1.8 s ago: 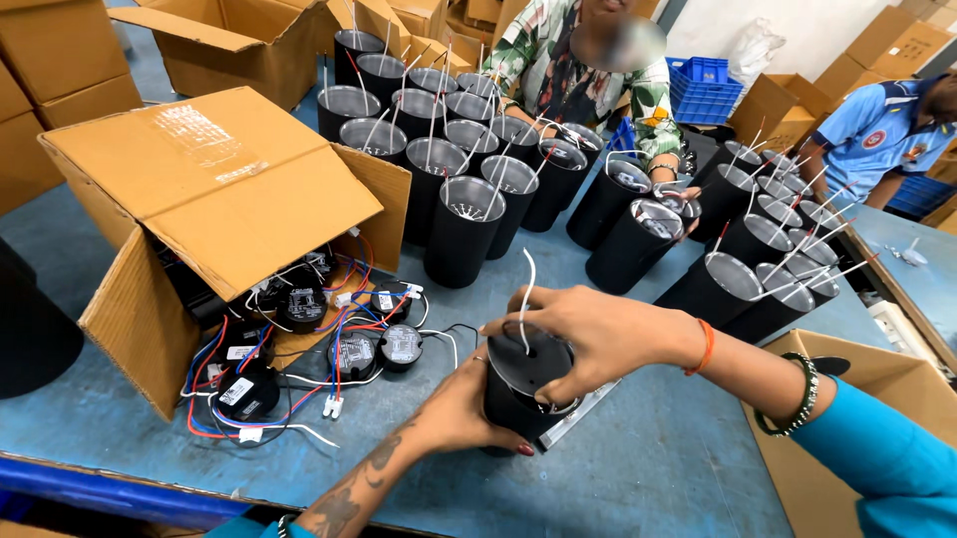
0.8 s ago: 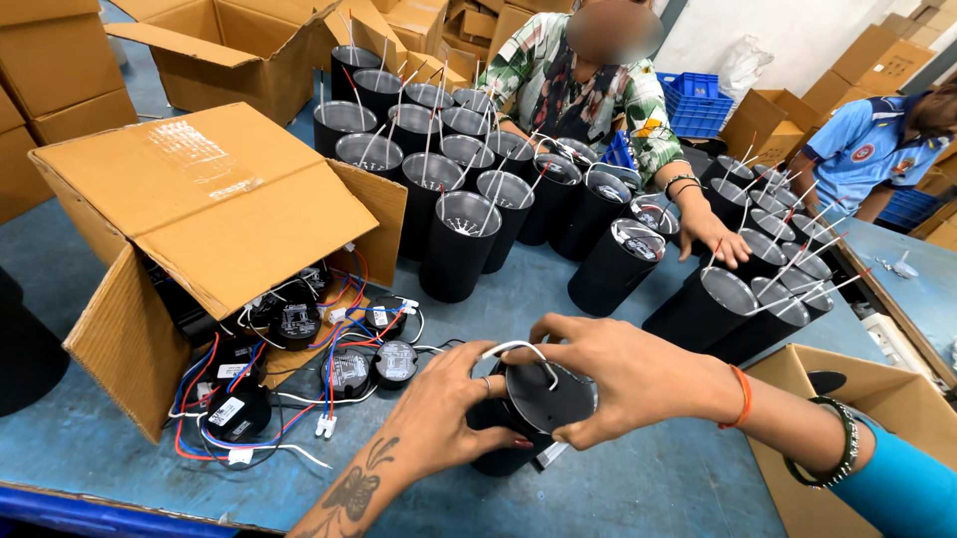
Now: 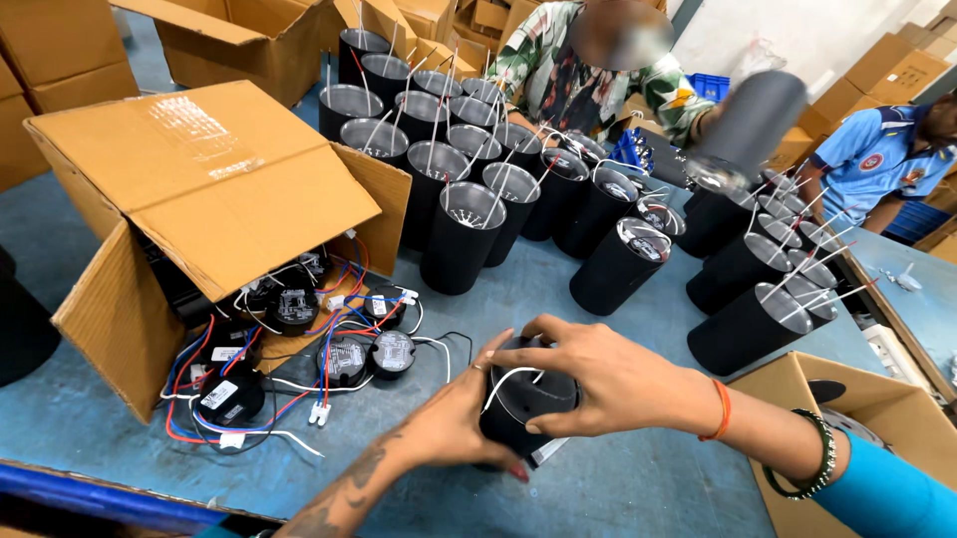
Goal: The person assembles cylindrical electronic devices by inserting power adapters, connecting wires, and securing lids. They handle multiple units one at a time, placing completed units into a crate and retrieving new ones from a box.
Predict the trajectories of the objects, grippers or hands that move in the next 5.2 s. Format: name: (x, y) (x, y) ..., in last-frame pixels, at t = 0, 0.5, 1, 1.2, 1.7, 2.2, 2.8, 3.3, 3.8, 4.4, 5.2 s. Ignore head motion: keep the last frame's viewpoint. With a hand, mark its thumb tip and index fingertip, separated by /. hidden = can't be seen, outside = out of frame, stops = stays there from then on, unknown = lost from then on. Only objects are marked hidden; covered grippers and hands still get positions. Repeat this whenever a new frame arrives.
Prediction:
black cylindrical housing: (520, 414) (524, 415) (522, 416) (521, 415) (537, 415) (548, 428) stops
black round lid with holes: (537, 386) (543, 386) (541, 387) (541, 386) (553, 396) (561, 412) stops
left hand: (520, 477)/(504, 324) (531, 475)/(511, 346) (524, 472)/(504, 346) (522, 470)/(501, 347) (570, 467)/(500, 359) (562, 483)/(513, 371) stops
right hand: (544, 432)/(492, 359) (543, 435)/(505, 360) (547, 435)/(506, 357) (545, 435)/(506, 359) (574, 442)/(514, 368) (590, 467)/(523, 395) (594, 463)/(518, 398) (576, 458)/(524, 378) (567, 457)/(528, 356) (543, 446)/(560, 370) (546, 458)/(558, 367)

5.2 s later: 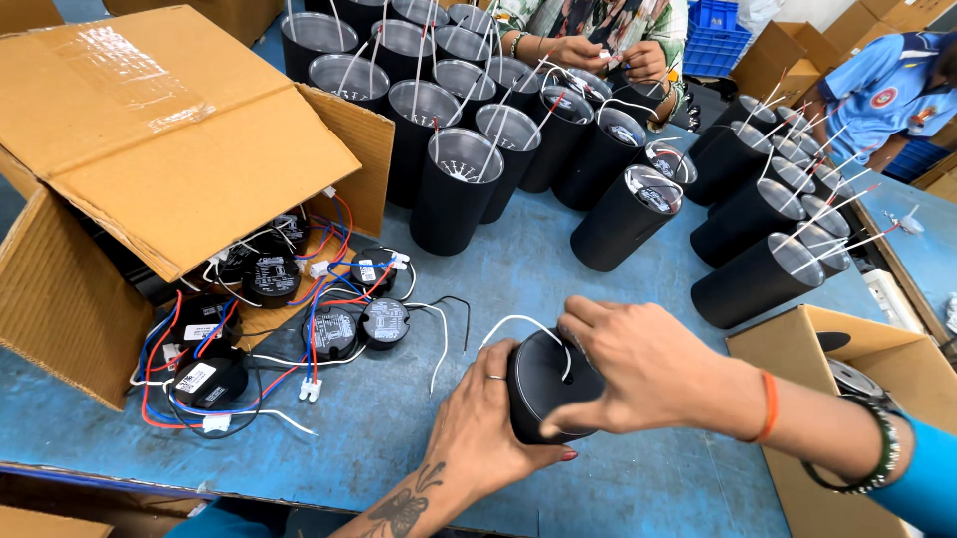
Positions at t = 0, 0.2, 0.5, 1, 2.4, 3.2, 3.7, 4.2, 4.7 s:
black cylindrical housing: (544, 400) (542, 401) (533, 404) (507, 406) (525, 400) (524, 398) (524, 401) (526, 395) (519, 401)
black round lid with holes: (561, 380) (563, 384) (566, 380) (533, 382) (544, 373) (551, 374) (550, 378) (546, 368) (546, 381)
left hand: (568, 457)/(509, 340) (567, 448)/(523, 340) (527, 367)/(541, 331) (511, 321)/(518, 335) (503, 350)/(498, 333) (528, 350)/(540, 335) (526, 346)/(534, 335) (517, 339)/(508, 325) (527, 337)/(544, 343)
right hand: (551, 434)/(563, 334) (568, 411)/(584, 325) (682, 405)/(685, 381) (511, 473)/(535, 446) (562, 428)/(581, 384) (544, 436)/(594, 396) (543, 437)/(591, 385) (564, 426)/(573, 388) (516, 451)/(573, 388)

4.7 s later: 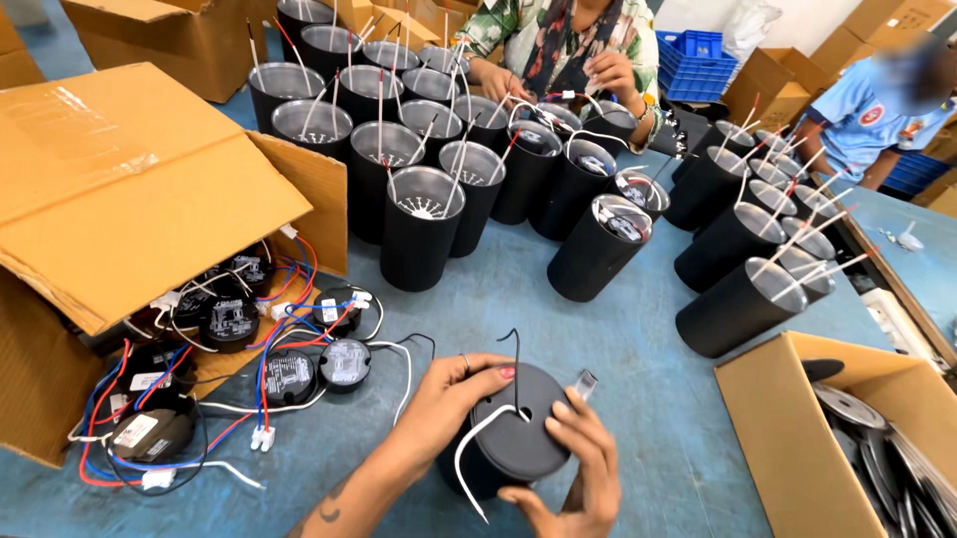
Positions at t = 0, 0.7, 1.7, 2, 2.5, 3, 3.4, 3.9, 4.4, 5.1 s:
black cylindrical housing: (496, 439) (495, 444) (484, 450) (484, 440) (481, 437) (485, 439) (486, 437) (488, 435) (483, 425) (480, 420)
black round lid with holes: (523, 418) (519, 428) (499, 433) (498, 425) (498, 422) (502, 422) (501, 421) (498, 420) (491, 414) (487, 406)
left hand: (504, 375)/(522, 379) (511, 377)/(517, 376) (499, 372)/(499, 378) (475, 378)/(494, 375) (473, 387)/(489, 376) (477, 386)/(491, 378) (471, 388)/(486, 374) (482, 378)/(488, 370) (486, 359)/(499, 357) (467, 365)/(488, 357)
right hand: (494, 492)/(550, 426) (532, 486)/(556, 459) (503, 493)/(541, 463) (525, 496)/(550, 434) (540, 456)/(541, 443) (543, 458)/(543, 440) (545, 456)/(547, 441) (536, 455)/(537, 438) (515, 450)/(519, 445) (533, 443)/(529, 413)

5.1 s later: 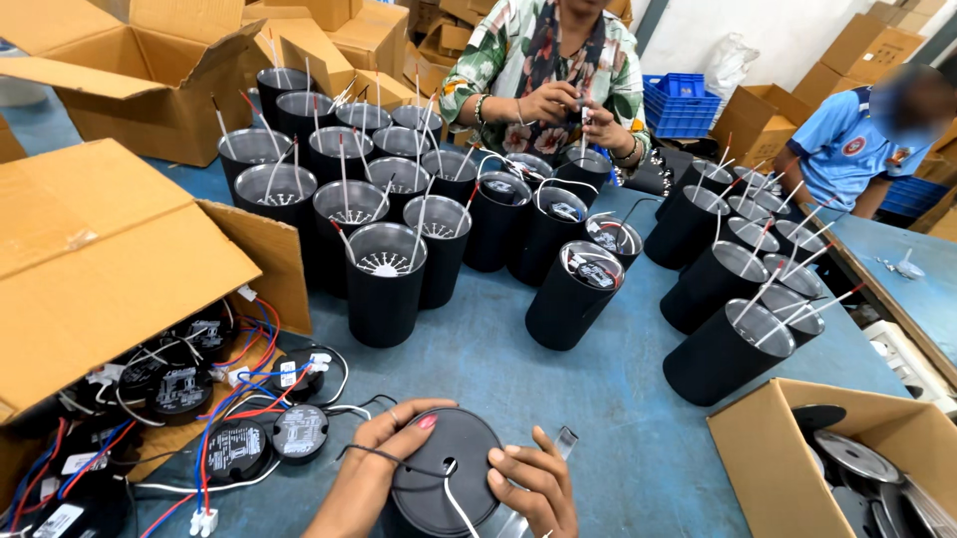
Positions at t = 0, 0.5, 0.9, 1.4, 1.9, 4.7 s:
left hand: (427, 425)/(452, 414) (424, 413)/(445, 411) (442, 438)/(458, 429) (429, 424)/(438, 412) (432, 425)/(446, 418) (425, 484)/(434, 470)
right hand: (493, 511)/(492, 476) (470, 525)/(484, 491) (497, 504)/(498, 497) (479, 505)/(492, 480) (480, 491)/(489, 490) unknown

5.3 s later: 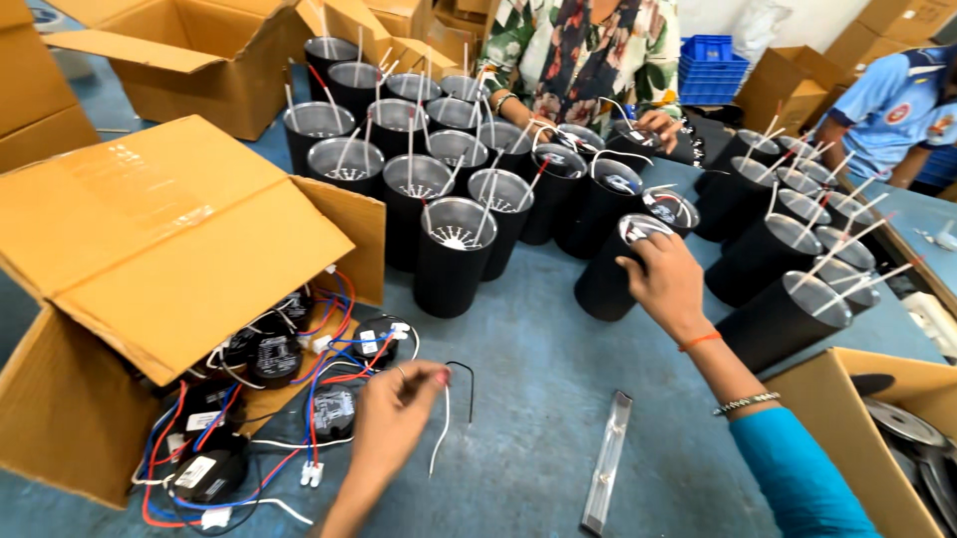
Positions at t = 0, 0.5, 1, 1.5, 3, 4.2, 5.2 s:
black cylindrical housing with wired adapter inside: (621, 269) (539, 401) (524, 414) (552, 414) (575, 392) (581, 400) (571, 386)
stack of black round lids: hidden hidden hidden hidden (952, 476) (931, 462) (883, 392)
left hand: (440, 376)/(442, 373) (351, 324)/(350, 314) (404, 324)/(391, 315) (464, 357)/(463, 343) (608, 391)/(616, 350) (607, 417)/(611, 389) (610, 397)/(628, 370)
right hand: (619, 262)/(632, 248) (558, 438)/(562, 412) (615, 426)/(606, 386) (635, 430)/(598, 391) (915, 475)/(938, 452) (915, 488)/(929, 416) (893, 440)/(851, 375)

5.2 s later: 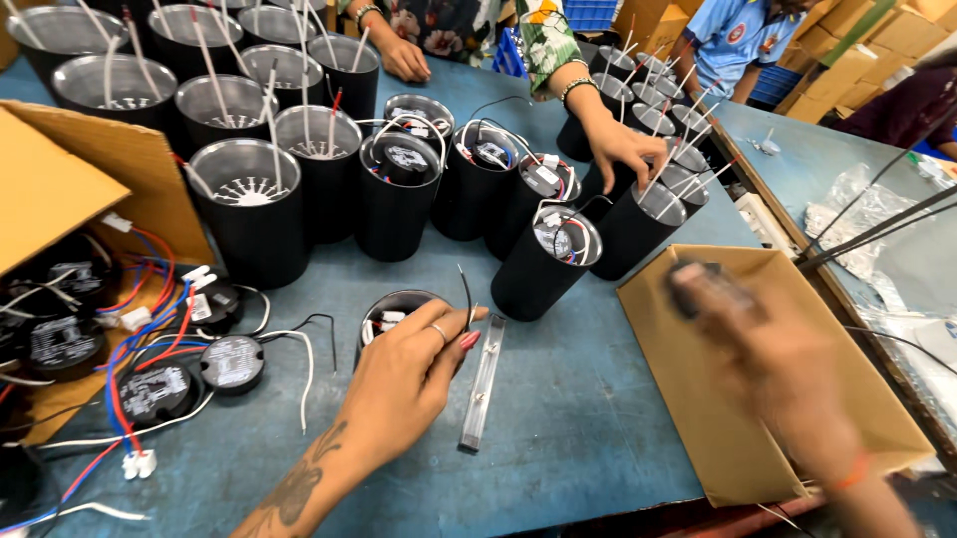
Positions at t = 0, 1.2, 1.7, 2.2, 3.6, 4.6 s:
black cylindrical housing with wired adapter inside: (401, 341) (413, 383) (406, 404) (414, 416) (389, 414) (400, 411)
stack of black round lids: (709, 296) (543, 394) (543, 394) (543, 394) hidden hidden
left hand: (463, 342)/(480, 312) (435, 368)/(449, 315) (437, 352)/(445, 318) (445, 385)/(462, 332) outside (23, 345)/outside
right hand: (718, 337)/(681, 285) (471, 345)/(467, 336) (476, 341)/(482, 333) (473, 388)/(462, 350) (462, 380)/(456, 358) (472, 395)/(445, 362)

